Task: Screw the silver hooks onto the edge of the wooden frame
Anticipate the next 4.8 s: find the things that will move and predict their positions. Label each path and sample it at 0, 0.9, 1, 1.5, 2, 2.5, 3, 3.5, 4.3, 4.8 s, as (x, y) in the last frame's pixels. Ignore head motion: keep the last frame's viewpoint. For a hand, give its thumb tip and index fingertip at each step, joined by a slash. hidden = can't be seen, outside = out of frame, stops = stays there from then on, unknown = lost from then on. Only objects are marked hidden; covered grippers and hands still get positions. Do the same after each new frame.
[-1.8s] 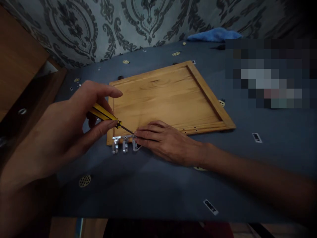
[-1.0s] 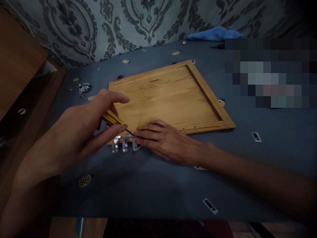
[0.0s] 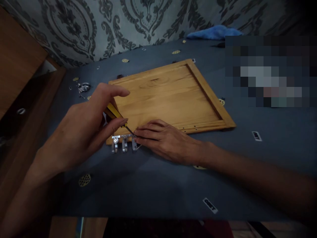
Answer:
yellow-handled screwdriver: (119, 117) (112, 116) (111, 115) (119, 119) (119, 119) (120, 120) (112, 118) (117, 119) (120, 119) (110, 114)

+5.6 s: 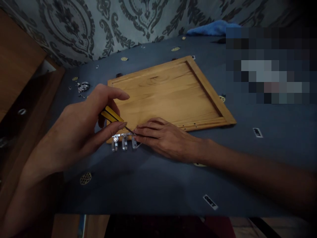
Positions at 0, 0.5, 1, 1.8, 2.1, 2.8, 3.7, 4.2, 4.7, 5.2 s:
yellow-handled screwdriver: (118, 118) (118, 114) (114, 113) (118, 115) (118, 116) (111, 115) (120, 118) (121, 121) (122, 121) (113, 116)
left hand: (124, 120)/(128, 99) (122, 116)/(127, 105) (118, 114)/(121, 100) (122, 117)/(125, 105) (126, 120)/(126, 109) (113, 117)/(121, 101) (123, 124)/(125, 110) (118, 125)/(124, 111) (120, 127)/(129, 115) (119, 117)/(121, 106)

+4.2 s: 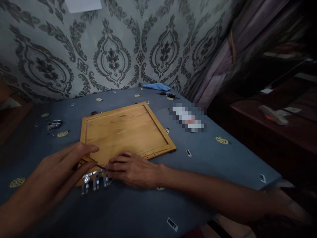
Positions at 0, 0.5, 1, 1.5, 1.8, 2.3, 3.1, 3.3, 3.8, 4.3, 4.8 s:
yellow-handled screwdriver: (92, 161) (92, 163) (84, 160) (87, 160) (88, 160) (89, 161) (82, 162) (86, 162) (88, 161) stops
left hand: (89, 165)/(96, 150) (90, 168)/(98, 156) (89, 161)/(92, 150) (93, 162)/(96, 150) (94, 162)/(97, 151) (91, 164)/(99, 155) (88, 161)/(90, 150) (91, 162)/(94, 151) (94, 164)/(96, 150) (91, 164)/(100, 149) (91, 163)/(96, 157)

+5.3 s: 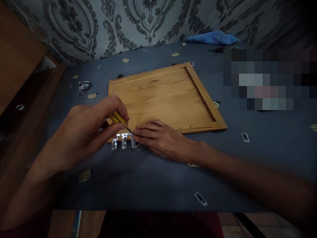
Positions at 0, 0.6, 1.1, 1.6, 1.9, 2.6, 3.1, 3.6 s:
yellow-handled screwdriver: (121, 120) (121, 121) (116, 119) (120, 121) (120, 121) (121, 121) (121, 120) (110, 113)
left hand: (125, 121)/(123, 118) (122, 122)/(123, 118) (118, 121)/(119, 114) (123, 123)/(124, 117) (123, 125)/(125, 119) (123, 123)/(123, 118) (124, 123)/(123, 118) (118, 117)/(113, 109)

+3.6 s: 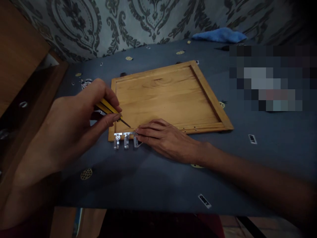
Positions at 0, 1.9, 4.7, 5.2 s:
yellow-handled screwdriver: (114, 112) hidden (140, 101) (140, 101)

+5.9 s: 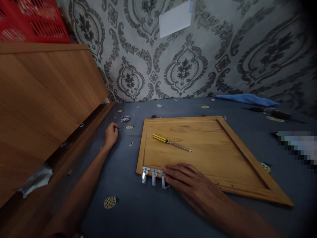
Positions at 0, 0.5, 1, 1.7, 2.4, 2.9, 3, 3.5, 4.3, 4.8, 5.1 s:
left hand: (120, 126)/(118, 123) (120, 126)/(118, 123) (122, 127)/(120, 123) (156, 153)/(153, 156) (167, 198)/(167, 166) (163, 189)/(166, 162) stops
right hand: (176, 185)/(157, 178) (175, 185)/(159, 179) (174, 186)/(161, 179) (175, 187)/(160, 180) (173, 188)/(160, 180) (173, 188)/(160, 180) (174, 187)/(161, 180) (170, 169)/(165, 170) (175, 170)/(176, 174) (170, 174)/(165, 166) (168, 176)/(161, 164)

